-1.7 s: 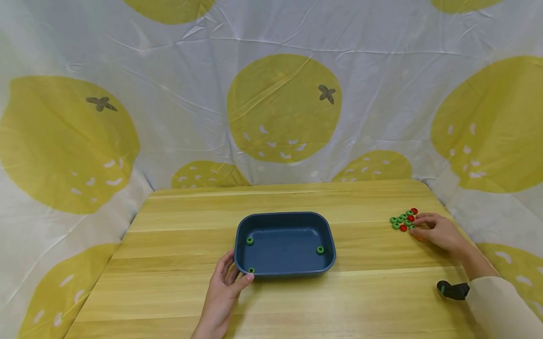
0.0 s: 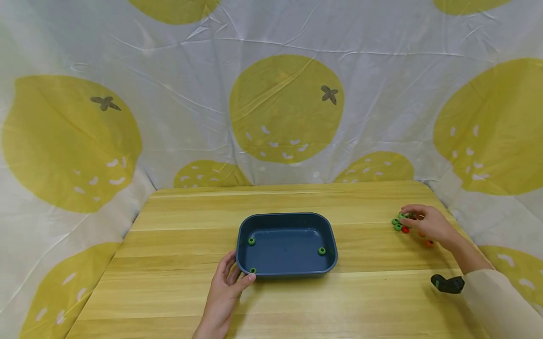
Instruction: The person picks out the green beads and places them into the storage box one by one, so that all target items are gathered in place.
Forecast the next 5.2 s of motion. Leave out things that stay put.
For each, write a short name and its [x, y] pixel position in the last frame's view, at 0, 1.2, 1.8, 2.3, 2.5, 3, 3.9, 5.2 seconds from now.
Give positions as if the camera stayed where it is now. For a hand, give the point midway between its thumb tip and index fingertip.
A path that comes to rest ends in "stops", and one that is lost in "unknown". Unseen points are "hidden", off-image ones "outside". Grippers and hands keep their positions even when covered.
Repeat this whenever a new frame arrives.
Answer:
green bead: [400, 216] [350, 206] [326, 200] [305, 204] [297, 206] [276, 210] [280, 269] [280, 269]
right hand: [395, 217] [343, 209] [320, 203] [299, 207] [291, 209] [270, 214] [258, 218] [318, 209]

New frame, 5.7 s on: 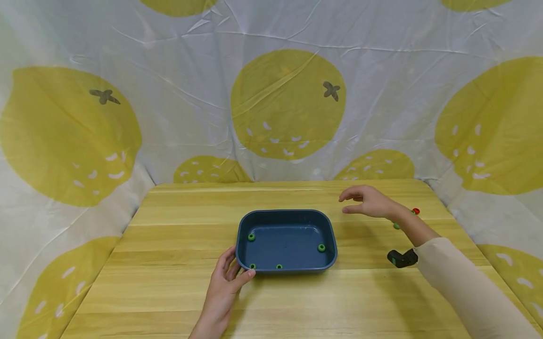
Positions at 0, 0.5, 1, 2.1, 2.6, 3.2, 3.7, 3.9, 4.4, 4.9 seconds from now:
green bead: [408, 222] [408, 222] [408, 222] [408, 222] [408, 222] [409, 222] [411, 217] [407, 215] [390, 210] [375, 209]
right hand: [336, 206] [358, 201] [382, 201] [409, 221] [403, 223] [404, 223] [405, 219] [401, 217] [384, 213] [369, 211]

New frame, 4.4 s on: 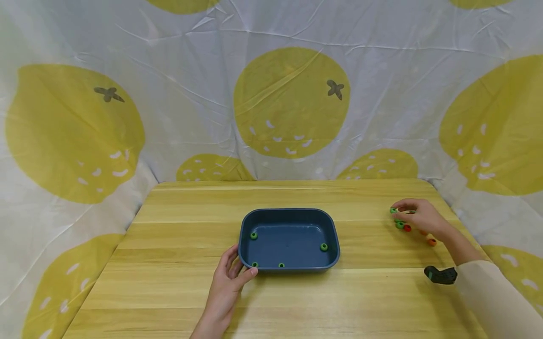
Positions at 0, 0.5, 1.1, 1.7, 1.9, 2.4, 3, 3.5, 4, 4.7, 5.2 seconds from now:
green bead: [394, 210] [379, 209] [360, 207] [346, 206] [338, 207] [314, 208] [283, 209] [266, 209] [257, 209] [311, 248] [311, 248]
right hand: [387, 212] [372, 210] [354, 209] [339, 209] [331, 210] [308, 210] [278, 213] [261, 214] [252, 215] [265, 210] [290, 205]

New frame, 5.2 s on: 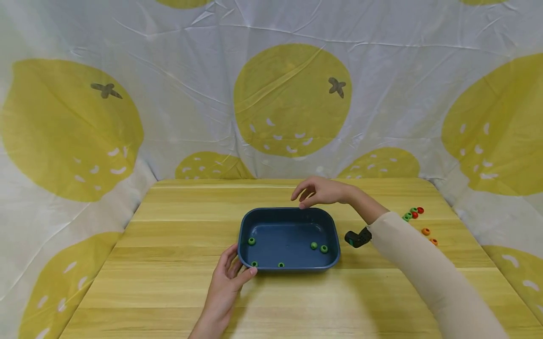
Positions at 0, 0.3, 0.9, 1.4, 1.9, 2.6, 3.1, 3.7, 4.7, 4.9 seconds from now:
right hand: [290, 204] [304, 204] [333, 202] [355, 201] [375, 199] [403, 197] [414, 202] [409, 209] stops

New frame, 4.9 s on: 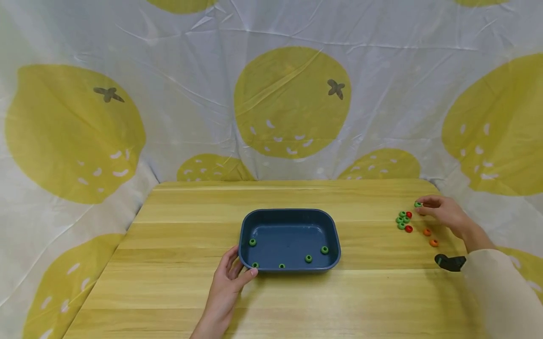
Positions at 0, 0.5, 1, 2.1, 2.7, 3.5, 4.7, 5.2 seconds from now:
green bead: [418, 204] [409, 200] [391, 200] [343, 199] [328, 200] [310, 205] [281, 209] [271, 212]
right hand: [411, 206] [402, 200] [385, 202] [338, 202] [321, 205] [303, 209] [274, 213] [264, 216]

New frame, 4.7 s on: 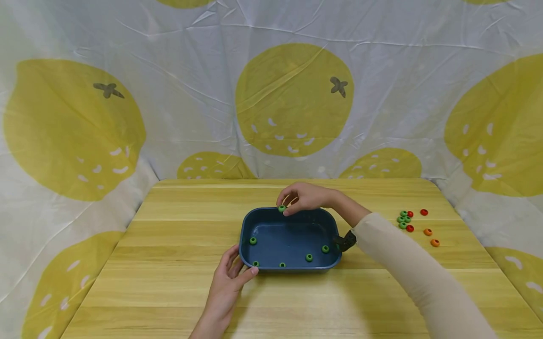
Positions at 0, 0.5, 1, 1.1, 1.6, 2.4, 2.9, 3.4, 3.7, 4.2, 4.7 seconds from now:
green bead: [282, 208] [272, 211] [282, 240] stops
right hand: [275, 212] [265, 215] [272, 212] [275, 211] [292, 208] [310, 206] [322, 204] [334, 201] [342, 200] [358, 199] [371, 201]

